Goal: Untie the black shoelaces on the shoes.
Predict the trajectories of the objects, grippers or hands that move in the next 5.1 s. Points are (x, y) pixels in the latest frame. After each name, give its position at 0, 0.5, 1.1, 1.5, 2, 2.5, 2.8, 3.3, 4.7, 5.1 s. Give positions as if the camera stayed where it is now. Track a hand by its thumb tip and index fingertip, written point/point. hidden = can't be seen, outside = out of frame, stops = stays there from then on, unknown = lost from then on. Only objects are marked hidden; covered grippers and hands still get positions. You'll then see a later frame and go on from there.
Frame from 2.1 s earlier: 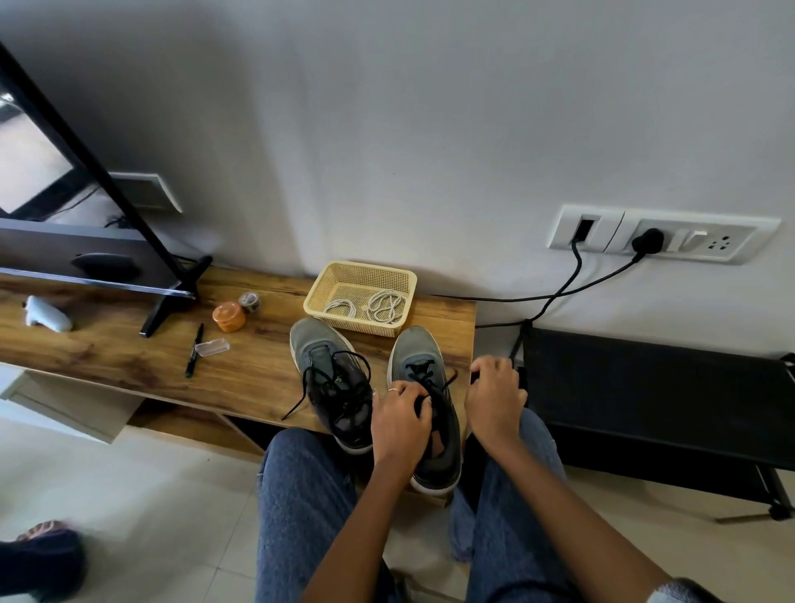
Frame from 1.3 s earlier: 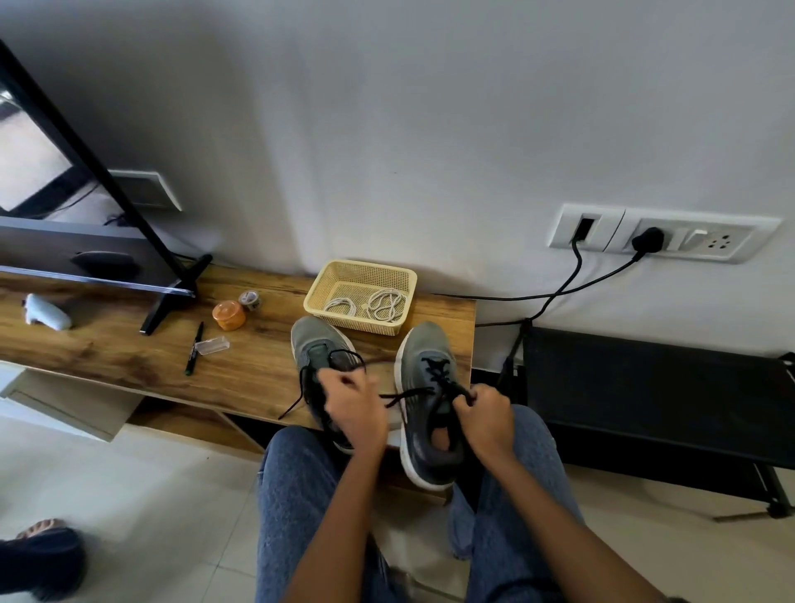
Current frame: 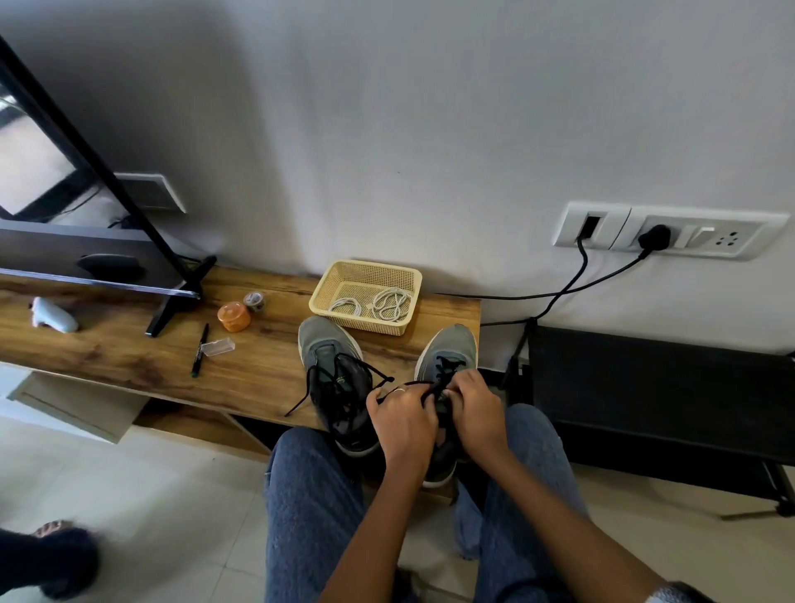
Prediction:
left hand: (431, 398)/(432, 397) (425, 388)/(424, 382) (418, 390)/(417, 387) (418, 390)/(417, 386) (418, 393)/(420, 390) (419, 392)/(417, 390) (416, 393)/(417, 388) (409, 393)/(408, 390) (422, 398)/(417, 396) (422, 400)/(418, 396)
right hand: (451, 388)/(451, 393) (467, 386)/(463, 365) (447, 388)/(446, 399) (492, 376)/(491, 368) (436, 413)/(436, 409) (438, 401)/(428, 377) (434, 424)/(437, 412) (465, 383)/(460, 386) (474, 403)/(469, 392) (443, 406)/(441, 404)

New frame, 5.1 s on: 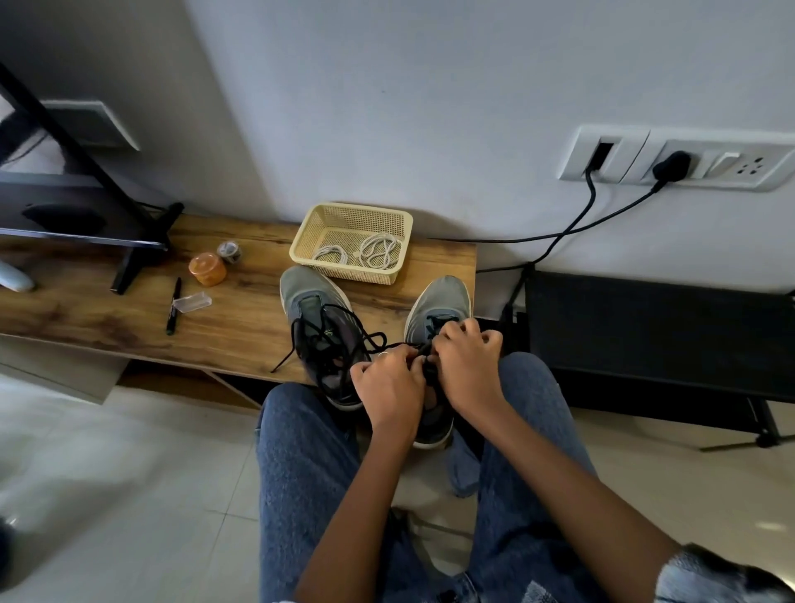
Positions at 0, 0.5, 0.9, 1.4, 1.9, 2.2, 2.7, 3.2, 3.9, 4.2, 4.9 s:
black shoelace: (430, 338) (440, 334) (437, 334) (436, 335) (442, 336) (441, 326) (437, 335) (441, 326) (436, 333) stops
left hand: (416, 350)/(412, 346) (413, 349)/(408, 349) (422, 361)/(413, 355) (410, 348)/(411, 339) (424, 356)/(429, 335) (438, 355)/(439, 354) (401, 333)/(402, 331) (450, 361)/(450, 351) (403, 327)/(405, 313) (448, 365)/(447, 356) (396, 324)/(398, 309)
right hand: (439, 356)/(437, 354) (489, 336)/(488, 342) (455, 340)/(465, 325) (461, 350)/(462, 347) (460, 349)/(461, 347) (458, 350)/(461, 346) (471, 353)/(467, 355) stops

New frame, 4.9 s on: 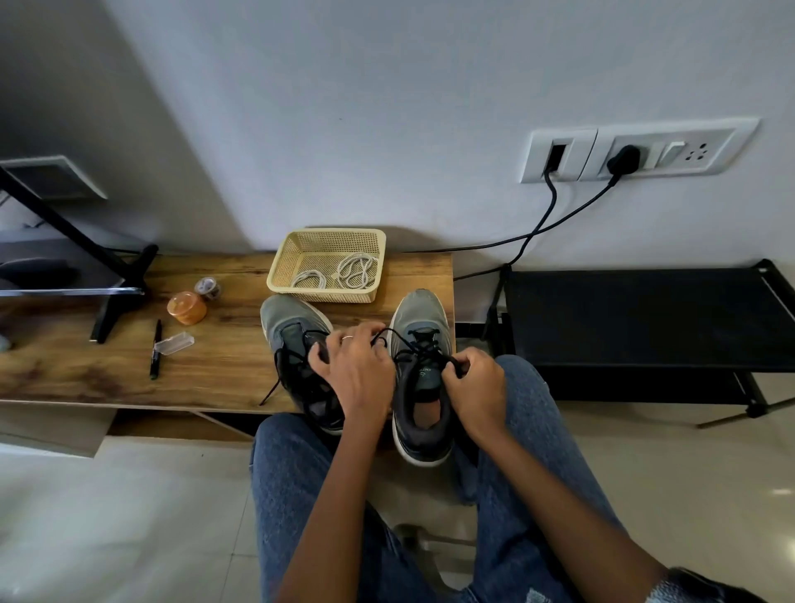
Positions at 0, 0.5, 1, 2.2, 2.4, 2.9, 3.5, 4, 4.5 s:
left hand: (376, 344)/(377, 328) (426, 361)/(425, 366) (350, 337)/(352, 334) (370, 336)/(355, 317) (416, 365)/(400, 344) (406, 365)/(398, 351) (404, 368)/(398, 355) stops
right hand: (451, 363)/(451, 365) (448, 362)/(449, 363) (448, 364)/(448, 366) (451, 361)/(453, 360) (442, 365)/(440, 349) (424, 361)/(425, 363) (436, 342)/(432, 325) (427, 356)/(424, 363) (452, 337)/(455, 323)

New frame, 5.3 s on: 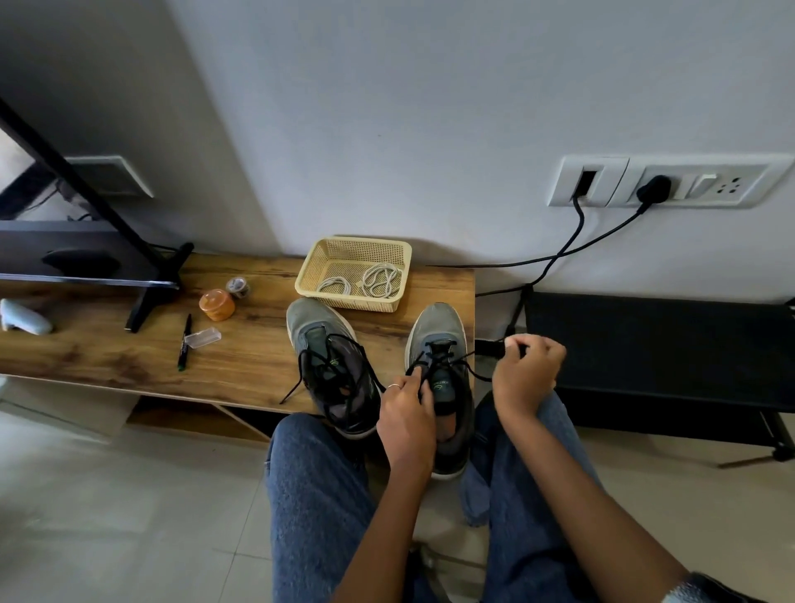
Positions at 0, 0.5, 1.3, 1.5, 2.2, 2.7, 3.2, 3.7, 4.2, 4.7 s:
black shoelace: (443, 359) (429, 357) (444, 360) (440, 359) (450, 358) (441, 356) (437, 356) (429, 359) (427, 366) (428, 358)
left hand: (424, 384)/(417, 368) (421, 381)/(417, 367) (424, 380)/(417, 363) (433, 380)/(429, 364) (439, 376)/(433, 372) (428, 359)/(424, 352) (427, 374)/(418, 359) (419, 375)/(413, 360) (421, 384)/(427, 385) (425, 407)/(429, 400)
right hand: (513, 343)/(507, 345) (434, 381)/(435, 376) (484, 356)/(486, 348) (449, 366)/(456, 356) (460, 376)/(460, 377) (465, 377)/(465, 376) (445, 370)/(447, 350) (441, 390)/(441, 374) (436, 353)/(433, 355) (434, 361)/(434, 343)

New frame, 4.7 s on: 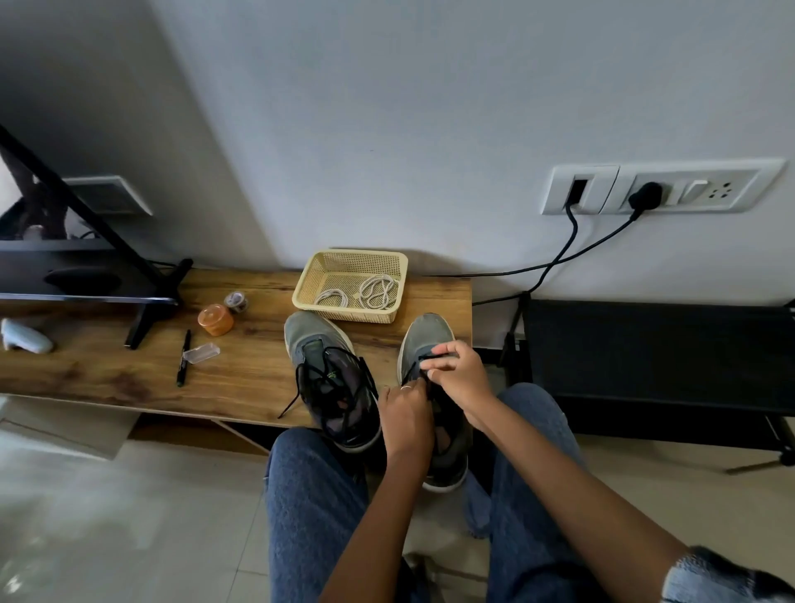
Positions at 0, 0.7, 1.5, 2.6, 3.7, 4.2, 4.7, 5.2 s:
black shoelace: (425, 369) (438, 366) (439, 368) (444, 369) (445, 368) (409, 368) (397, 376) (420, 370)
left hand: (423, 419)/(427, 412) (432, 386)/(430, 385) (436, 395)/(437, 390) (440, 399)/(441, 391) (447, 387)/(439, 383) (352, 348)/(351, 348) (429, 390)/(414, 363) (420, 384)/(411, 364)
right hand: (431, 373)/(430, 355) (455, 385)/(460, 389) (458, 388)/(465, 392) (465, 389)/(470, 392) (465, 389)/(470, 393) (468, 391)/(476, 398) (447, 383)/(446, 366) (451, 364)/(453, 371)

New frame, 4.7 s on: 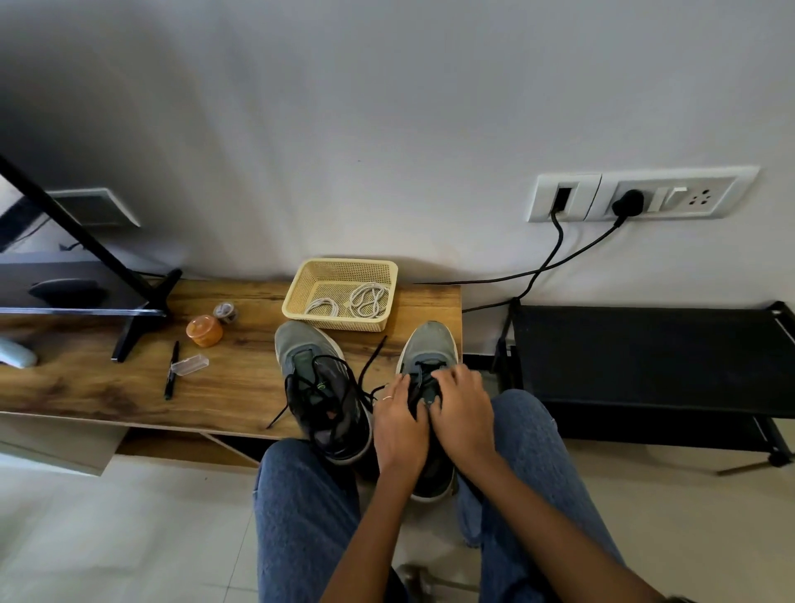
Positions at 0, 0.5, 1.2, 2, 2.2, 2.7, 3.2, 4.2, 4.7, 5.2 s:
black shoelace: (388, 385) (410, 379) (394, 383) (423, 375) (416, 375) (408, 378) (433, 372) (436, 375) (409, 382) (413, 379)
left hand: (419, 398)/(404, 372) (410, 392)/(401, 373) (411, 395)/(408, 374) (407, 396)/(401, 376) (407, 399)/(404, 378) (402, 402)/(398, 378) (404, 402)/(398, 380) (404, 399)/(400, 380) (399, 406)/(399, 376) (403, 410)/(396, 376)
right hand: (437, 392)/(436, 374) (441, 372)/(443, 379) (420, 378)/(416, 370) (481, 366)/(478, 359) (431, 365)/(426, 350) (426, 390)/(424, 386) (491, 356)/(489, 345) (499, 364)/(491, 368) (418, 378)/(418, 371) (450, 374)/(440, 373)

